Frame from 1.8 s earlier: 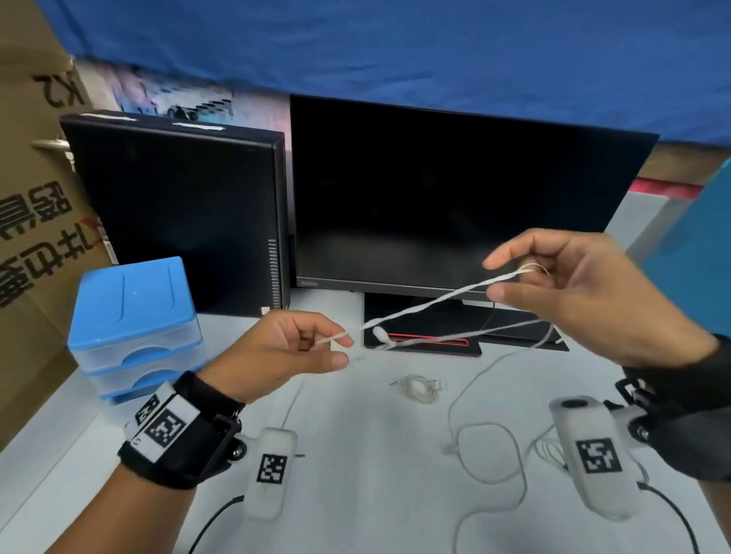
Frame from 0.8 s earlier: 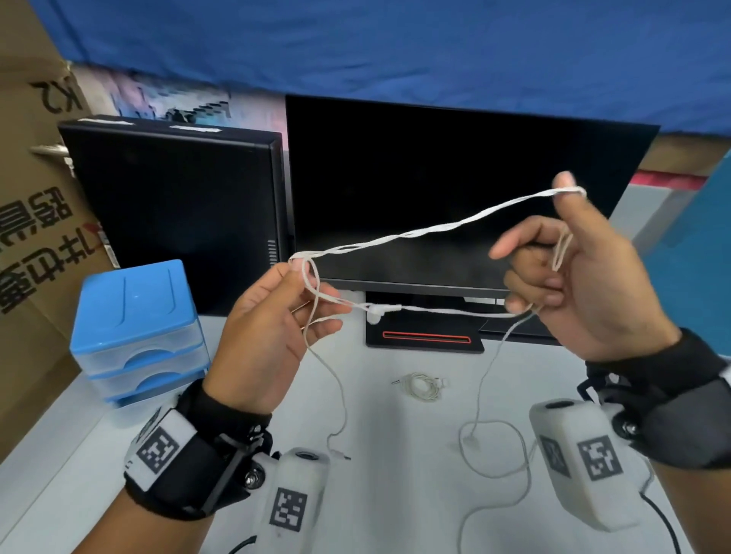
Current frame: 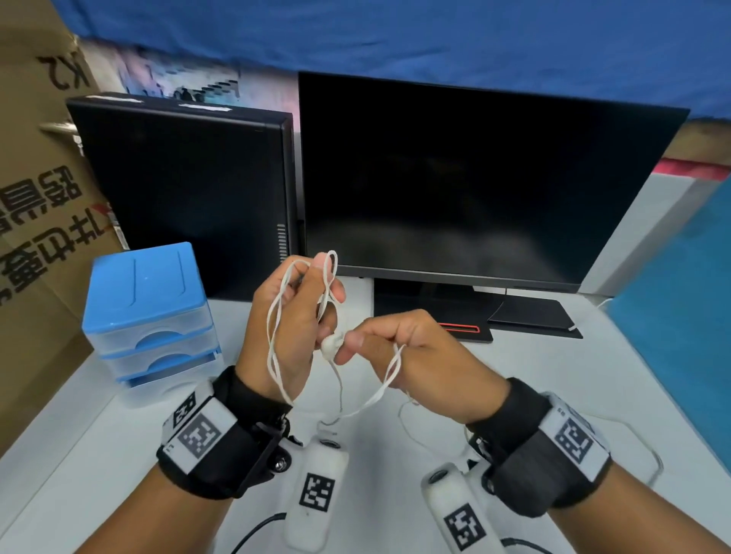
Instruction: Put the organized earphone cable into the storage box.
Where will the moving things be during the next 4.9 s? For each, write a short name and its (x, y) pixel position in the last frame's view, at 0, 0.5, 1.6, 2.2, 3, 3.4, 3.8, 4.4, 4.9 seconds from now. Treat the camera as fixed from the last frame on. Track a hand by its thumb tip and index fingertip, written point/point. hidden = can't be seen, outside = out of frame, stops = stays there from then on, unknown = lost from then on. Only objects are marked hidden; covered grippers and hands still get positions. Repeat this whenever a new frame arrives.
white wired earphones: (326, 348) (370, 390) (400, 311) (430, 278) (466, 245) (450, 254) (434, 272) (447, 281) (436, 318)
left hand: (323, 255)/(333, 288) (357, 278)/(360, 304) (359, 279)/(340, 295) (369, 229)/(362, 245) (266, 183)/(260, 204) (221, 176)/(217, 195) (204, 179)/(201, 198) (239, 191)/(233, 205) (282, 205)/(274, 223)
right hand: (350, 330)/(341, 363) (406, 333)/(402, 357) (645, 373)/(644, 353) (493, 311)/(499, 319) (698, 290)/(689, 302) (702, 309)/(702, 316) (680, 355)/(685, 361) (720, 331)/(720, 349) (681, 345)/(650, 364)

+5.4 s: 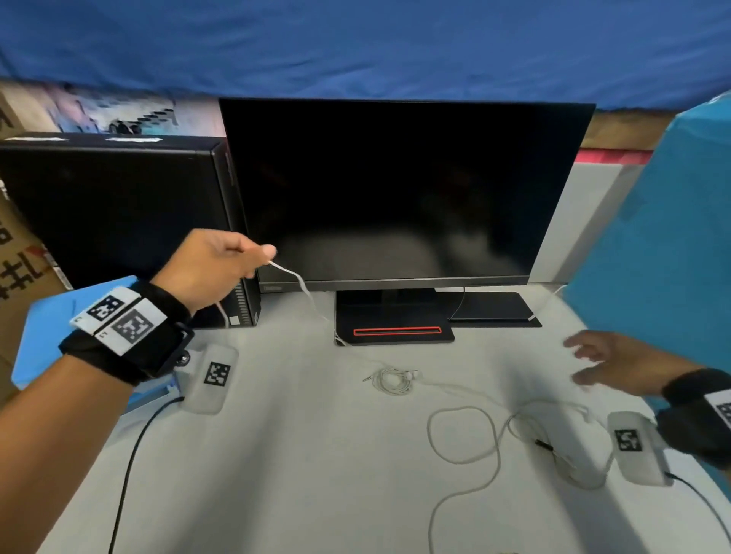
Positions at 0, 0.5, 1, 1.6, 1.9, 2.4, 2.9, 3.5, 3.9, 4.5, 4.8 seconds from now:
white wired earphones: (337, 337) (385, 304) (411, 424) (385, 406) (364, 409) (363, 386) (397, 388) (378, 389) (344, 384) (344, 360) (333, 363)
left hand: (276, 246)/(265, 269) (334, 317)/(341, 328) (372, 373)/(362, 410) (363, 365)/(382, 372) (363, 377)/(382, 385) (354, 362)/(384, 365) (381, 403)/(406, 422) (364, 390)/(378, 419) (336, 363)/(361, 363) (334, 343)/(367, 344) (331, 354)/(351, 360)
right hand: (570, 384)/(559, 358) (420, 278)/(432, 309) (373, 378)/(374, 387) (363, 441)/(387, 461) (354, 444)/(344, 456) (366, 433)/(356, 447) (414, 363)/(406, 385) (399, 378)/(390, 397) (355, 460)/(350, 485) (377, 436)/(366, 458) (358, 439)/(355, 462)

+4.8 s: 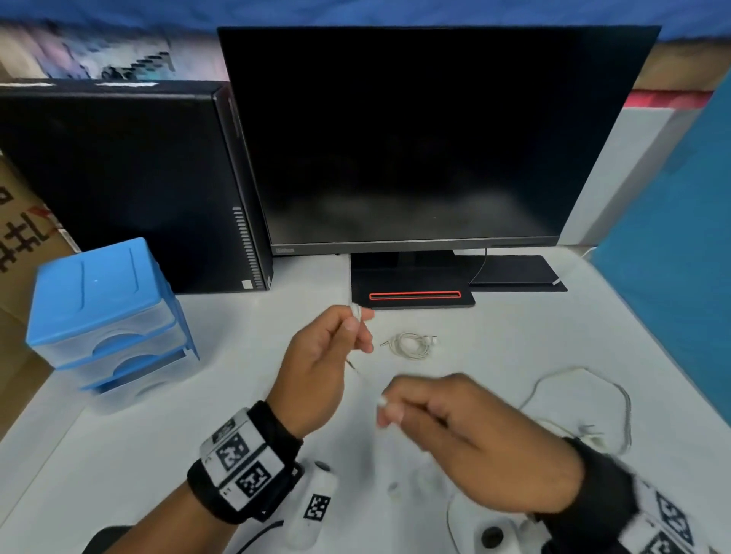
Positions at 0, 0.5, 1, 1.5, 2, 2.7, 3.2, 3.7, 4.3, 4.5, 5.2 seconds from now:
white wired earphones: (355, 326) (353, 319) (401, 357) (395, 351) (386, 363) (385, 364) (383, 377) (385, 382) (379, 382) (381, 384) (377, 391)
left hand: (352, 317)/(372, 323) (338, 300)/(373, 297) (391, 348)/(403, 386) (386, 328)/(383, 365) (375, 330)/(373, 365) (386, 343)/(386, 352) (393, 349)/(380, 375) (397, 347)/(382, 379) (385, 344)/(379, 381) (389, 346)/(383, 384) (388, 350)/(375, 383)
right hand: (386, 405)/(382, 428) (386, 411)/(382, 431) (432, 342)/(418, 360) (391, 360)/(374, 356) (381, 383)/(380, 388) (407, 355)/(398, 358) (406, 354)/(399, 357) (398, 372)/(395, 374) (403, 379)/(396, 386) (403, 375)/(397, 388) (391, 377)/(377, 382)

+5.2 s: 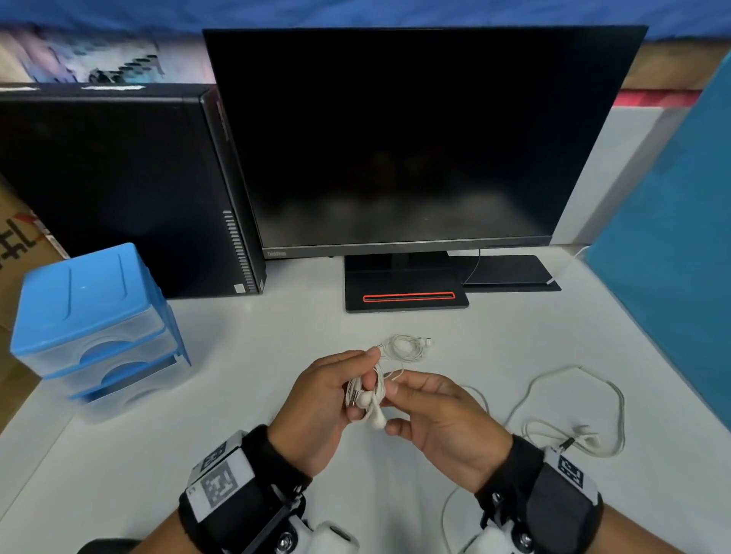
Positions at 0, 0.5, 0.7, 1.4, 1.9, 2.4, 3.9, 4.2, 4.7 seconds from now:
white wired earphones: (368, 396) (395, 390) (373, 376) (382, 372) (380, 363) (392, 384) stops
beige flat-cable earphones: (560, 423) (560, 423) (560, 423) (560, 423) (560, 423) (560, 423) (608, 535) (618, 524) (511, 499)
left hand: (379, 354)/(365, 388) (390, 356)/(377, 397) (365, 332)/(351, 375) (371, 369)/(380, 369) (374, 371)/(373, 357) (389, 346)/(387, 350) (523, 550)/(501, 526) (518, 503)/(513, 503) (397, 468)/(394, 458)
right hand: (382, 381)/(368, 387) (370, 396)/(371, 406) (385, 386)/(365, 381) (393, 372)/(402, 366) (397, 364)/(390, 368) (481, 365)/(478, 372) (517, 430)/(509, 435) (509, 417)/(512, 411) (430, 438)/(424, 460)

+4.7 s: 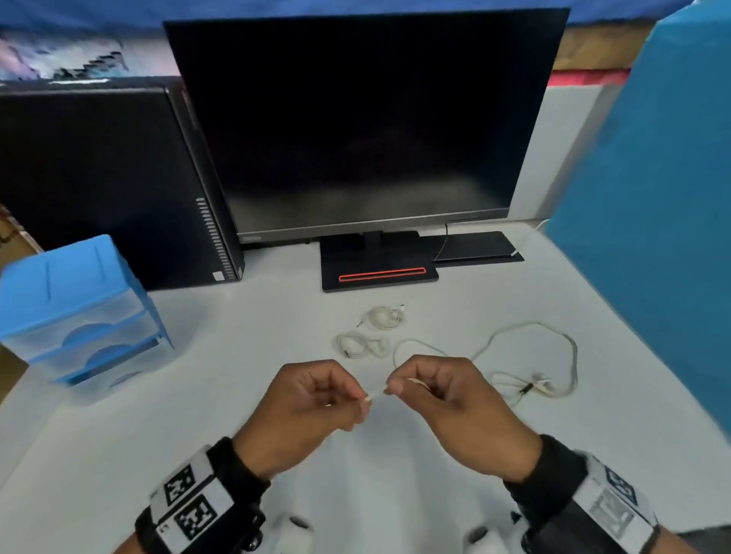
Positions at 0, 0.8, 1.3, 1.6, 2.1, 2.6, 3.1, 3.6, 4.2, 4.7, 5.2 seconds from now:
beige flat-cable earphones: (428, 371) (363, 391) (375, 364) (389, 372) (356, 351) (359, 337) (390, 383) (311, 308) (282, 294) (334, 316) (354, 323)
left hand: (366, 408)/(362, 399) (361, 346)/(381, 351) (366, 336)/(385, 338) (371, 354)/(391, 369) (344, 329)/(364, 328) (344, 323)/(371, 323) (391, 358)/(414, 382) (298, 298)/(323, 281) (285, 292)/(310, 278) (345, 324)/(342, 322) (361, 337)/(361, 329)
right hand: (394, 380)/(389, 398) (377, 403)/(365, 416) (382, 401)/(375, 422) (400, 379)/(387, 402) (363, 437)/(358, 459) (385, 413)/(373, 439) (433, 348)/(426, 365) (381, 414)/(372, 427) (416, 375)/(444, 423) (473, 330)/(483, 382) (398, 387)/(419, 408)

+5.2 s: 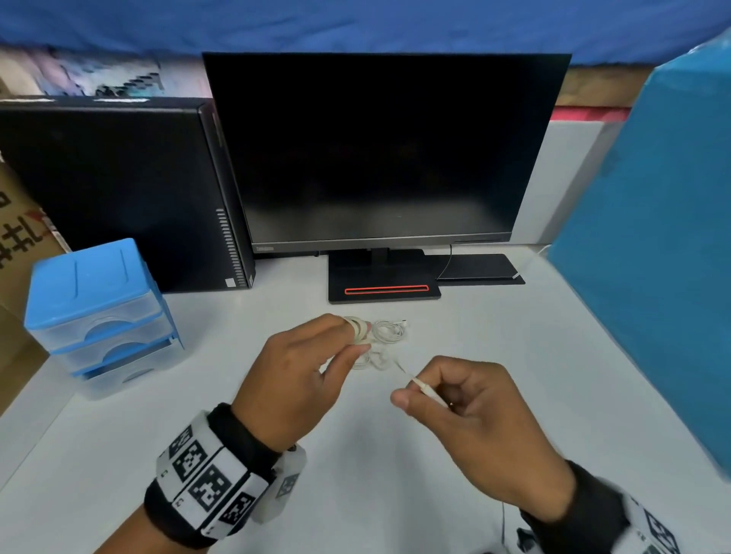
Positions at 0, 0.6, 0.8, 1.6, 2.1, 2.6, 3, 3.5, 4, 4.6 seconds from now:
beige flat-cable earphones: (359, 331) (390, 363) (351, 353) (405, 379) (393, 399) (300, 339) (262, 310) (404, 374) (315, 305) (364, 343)
left hand: (364, 346)/(364, 338) (393, 368)/(378, 395) (361, 320)/(373, 366) (397, 385)/(414, 405) (385, 360)/(413, 397) (277, 326)/(302, 319) (241, 297)/(266, 287) (402, 388)/(408, 392) (286, 284)/(325, 273) (341, 314)/(389, 331)
right hand: (395, 393)/(414, 415) (458, 339)/(474, 373) (443, 356)/(438, 357) (475, 319)/(464, 340) (454, 336)/(453, 353) (389, 448)/(415, 470) (424, 387)/(446, 419) (518, 306)/(503, 328) (371, 434)/(355, 435) (410, 374)/(403, 391)

